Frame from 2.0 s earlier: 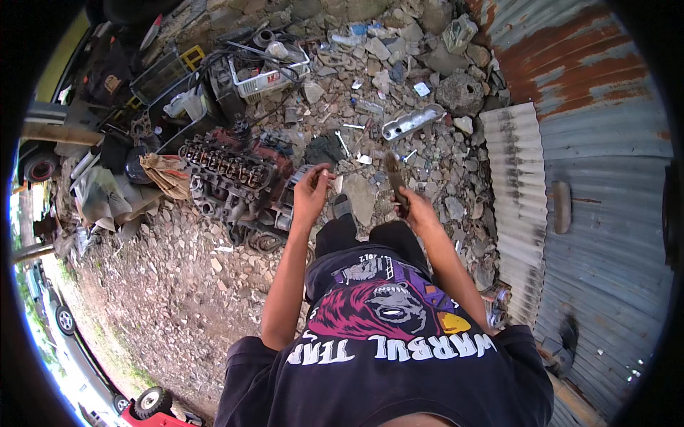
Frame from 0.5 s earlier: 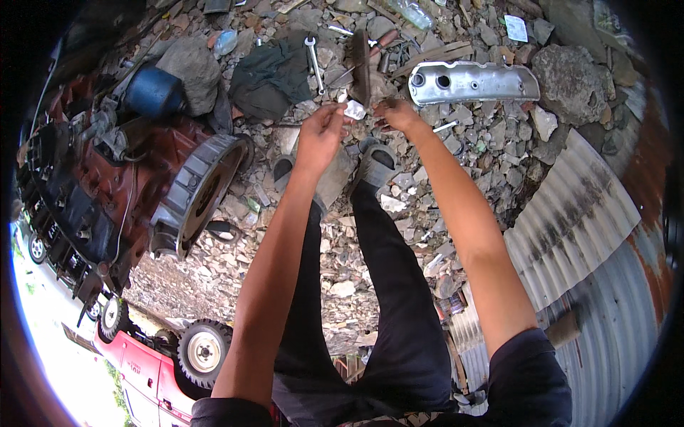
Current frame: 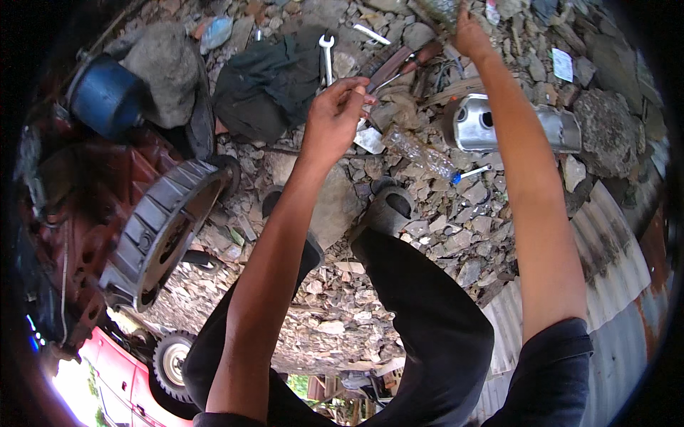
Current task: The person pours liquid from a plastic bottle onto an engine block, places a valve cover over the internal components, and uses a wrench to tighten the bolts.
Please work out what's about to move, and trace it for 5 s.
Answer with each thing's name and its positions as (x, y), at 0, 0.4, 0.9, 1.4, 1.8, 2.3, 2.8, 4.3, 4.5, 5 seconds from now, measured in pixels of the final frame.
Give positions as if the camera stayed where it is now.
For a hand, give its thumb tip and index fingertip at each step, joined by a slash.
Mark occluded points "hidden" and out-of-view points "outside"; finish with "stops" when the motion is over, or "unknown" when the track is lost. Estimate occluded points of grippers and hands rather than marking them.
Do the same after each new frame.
clear plastic bottle of liquid with blue cap: (440, 11) (415, 6) hidden hidden hidden hidden hidden hidden hidden hidden
left hand: (362, 88)/(369, 83) (318, 119)/(321, 100) unknown
right hand: (453, 33)/(466, 9) (403, 50)/(418, 17) unknown

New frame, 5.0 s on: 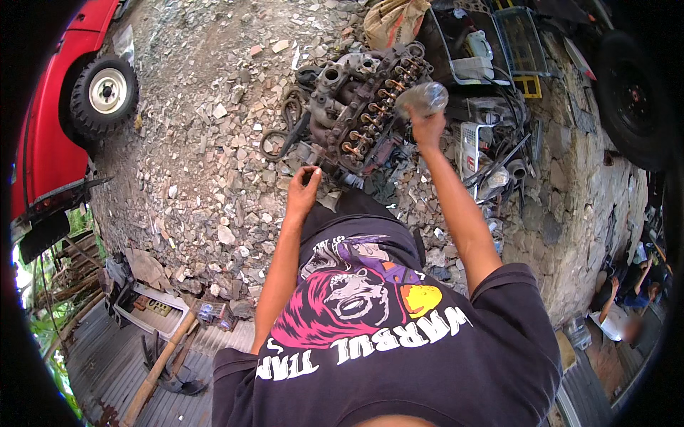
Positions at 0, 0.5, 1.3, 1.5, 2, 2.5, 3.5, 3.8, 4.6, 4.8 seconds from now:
clear plastic bottle of liquid with blue cap: (421, 101) (441, 67) (432, 78) (449, 57) (429, 91) (452, 68) (426, 125) (417, 153) (332, 259) (334, 270)
left hand: (320, 171)/(319, 170) (311, 177)/(311, 176) (310, 176)/(310, 175) (309, 181)/(308, 179) (310, 179)/(309, 177) (316, 180)/(315, 179) (316, 166)/(317, 165) (300, 163)/(301, 161) (311, 252)/(339, 230) (312, 267)/(337, 252)
right hand: (408, 105)/(426, 97) (431, 72)/(448, 62) (421, 83)/(438, 73) (438, 60)/(455, 55) (416, 97)/(431, 87) (441, 72)/(455, 66) (410, 128)/(427, 120) (409, 147)/(437, 151) (352, 243)/(337, 251) (346, 263)/(334, 262)

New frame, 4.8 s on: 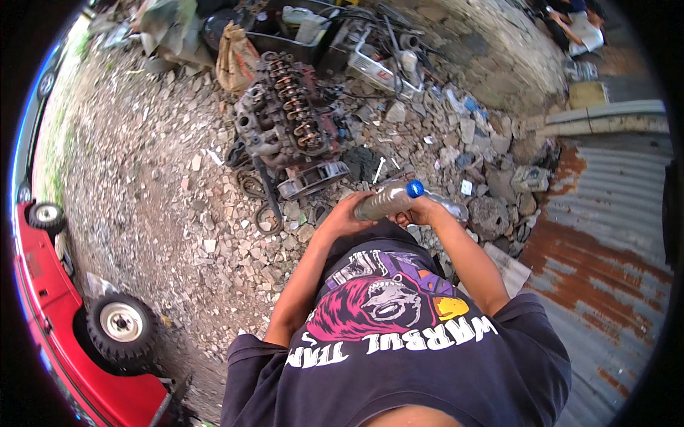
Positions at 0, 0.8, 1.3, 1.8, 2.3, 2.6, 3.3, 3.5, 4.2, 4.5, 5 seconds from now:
clear plastic bottle of liquid with blue cap: (386, 201) (430, 212) (416, 197) (411, 159) (407, 155) (407, 155) (407, 155) (407, 155) (407, 155) hidden hidden
silver metal valve cover: (447, 206) (447, 206) (447, 206) (447, 206) (447, 206) (447, 206) (440, 208) (441, 210) (453, 199) (441, 196) (357, 180)
left hand: (374, 224)/(374, 193) (397, 228)/(395, 209) (378, 212)/(374, 208) (378, 187)/(377, 182) (380, 179)/(379, 174) (375, 187)/(375, 182) (383, 186)/(384, 182) (388, 186)/(390, 182) (412, 178)/(407, 177) (396, 164)/(412, 173) (284, 189)/(307, 149)
right hand: (390, 196)/(384, 207) (420, 222)/(433, 210) (409, 208)/(420, 202) (406, 164)/(418, 159) (402, 175)/(411, 169) (393, 204)/(394, 203) (417, 212)/(420, 214) (421, 216)/(422, 218) (438, 241)/(437, 236) (463, 253)/(458, 244) (463, 198)/(440, 181)

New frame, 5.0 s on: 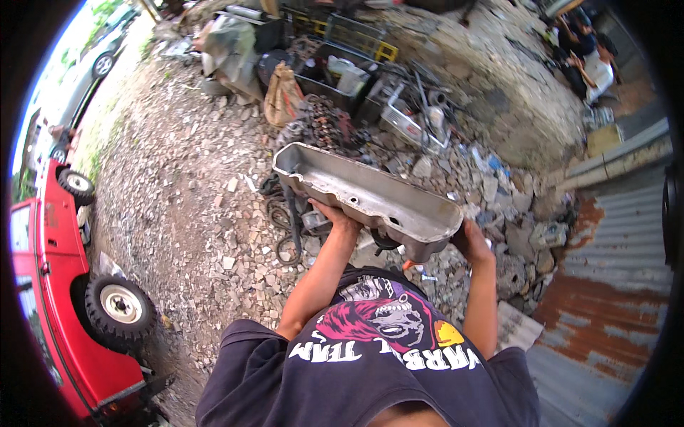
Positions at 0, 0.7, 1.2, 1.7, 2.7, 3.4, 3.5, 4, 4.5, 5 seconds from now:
silver metal valve cover: (367, 199) (280, 157) (297, 154) (344, 149) (396, 151) (373, 181) (366, 179) (358, 151) (358, 141) (334, 131)
left hand: (306, 204)/(332, 176) (229, 182)/(259, 150) (262, 167)/(261, 154) (300, 160)/(298, 152) (285, 186)/(306, 164) (300, 190)/(311, 186) (289, 199)/(304, 191) (282, 197)/(302, 191) (322, 201)/(330, 200) (327, 188)/(335, 185)
right hand: (463, 225)/(445, 213) (403, 154)/(398, 139) (404, 127)/(381, 147) (445, 143)/(417, 154) (486, 159)/(459, 146) (442, 172)/(428, 167) (445, 167)/(426, 161) (432, 108)/(412, 102) (397, 85)/(378, 93) (330, 84)/(333, 92)

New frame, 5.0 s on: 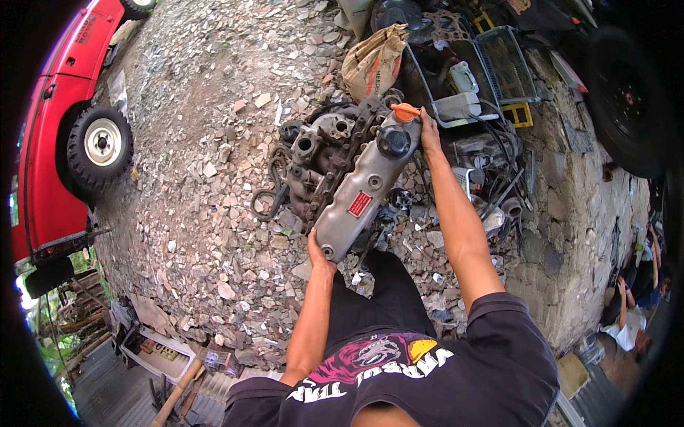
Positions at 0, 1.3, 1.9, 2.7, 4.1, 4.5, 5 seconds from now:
left hand: (313, 228)/(327, 224) (313, 222)/(319, 222) (330, 211)/(331, 219) (332, 214)/(330, 221) (333, 217)/(332, 221) stops
right hand: (423, 109)/(421, 115) (403, 113)/(412, 118) (340, 223)/(354, 223) (343, 222)/(354, 226) (347, 225)/(353, 229) stops

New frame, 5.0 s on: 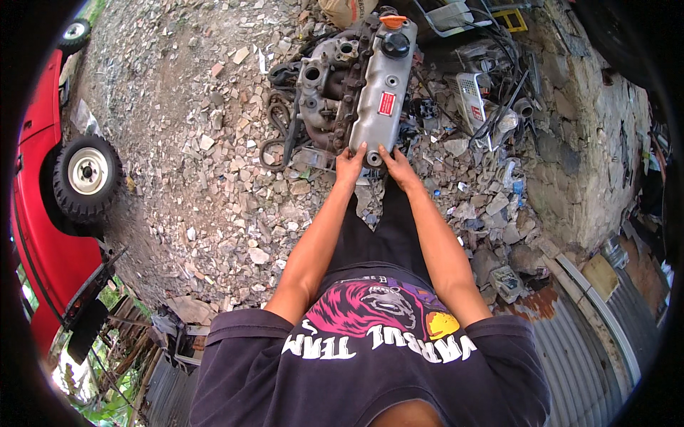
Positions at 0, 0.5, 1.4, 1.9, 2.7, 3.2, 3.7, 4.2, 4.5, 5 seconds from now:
silver metal valve cover: (386, 92) (381, 92) (370, 95) (370, 92) (378, 92) stops
left hand: (364, 144)/(362, 148) (363, 143)/(354, 145) (341, 151)/(343, 157) (329, 163)/(337, 161) (343, 175)/(344, 152) (338, 176)/(341, 154) (341, 167)/(344, 152) (345, 170)/(348, 155) (344, 165)/(353, 158) (350, 175)/(355, 160)
right hand: (381, 147)/(384, 147) (373, 149)/(383, 147) (366, 102)/(373, 101) (374, 96)/(376, 98) (388, 88)/(386, 92) (384, 88)/(386, 91) (383, 87)/(388, 88) (391, 84)/(389, 87) (393, 81)/(394, 85) (384, 3)/(382, 14)

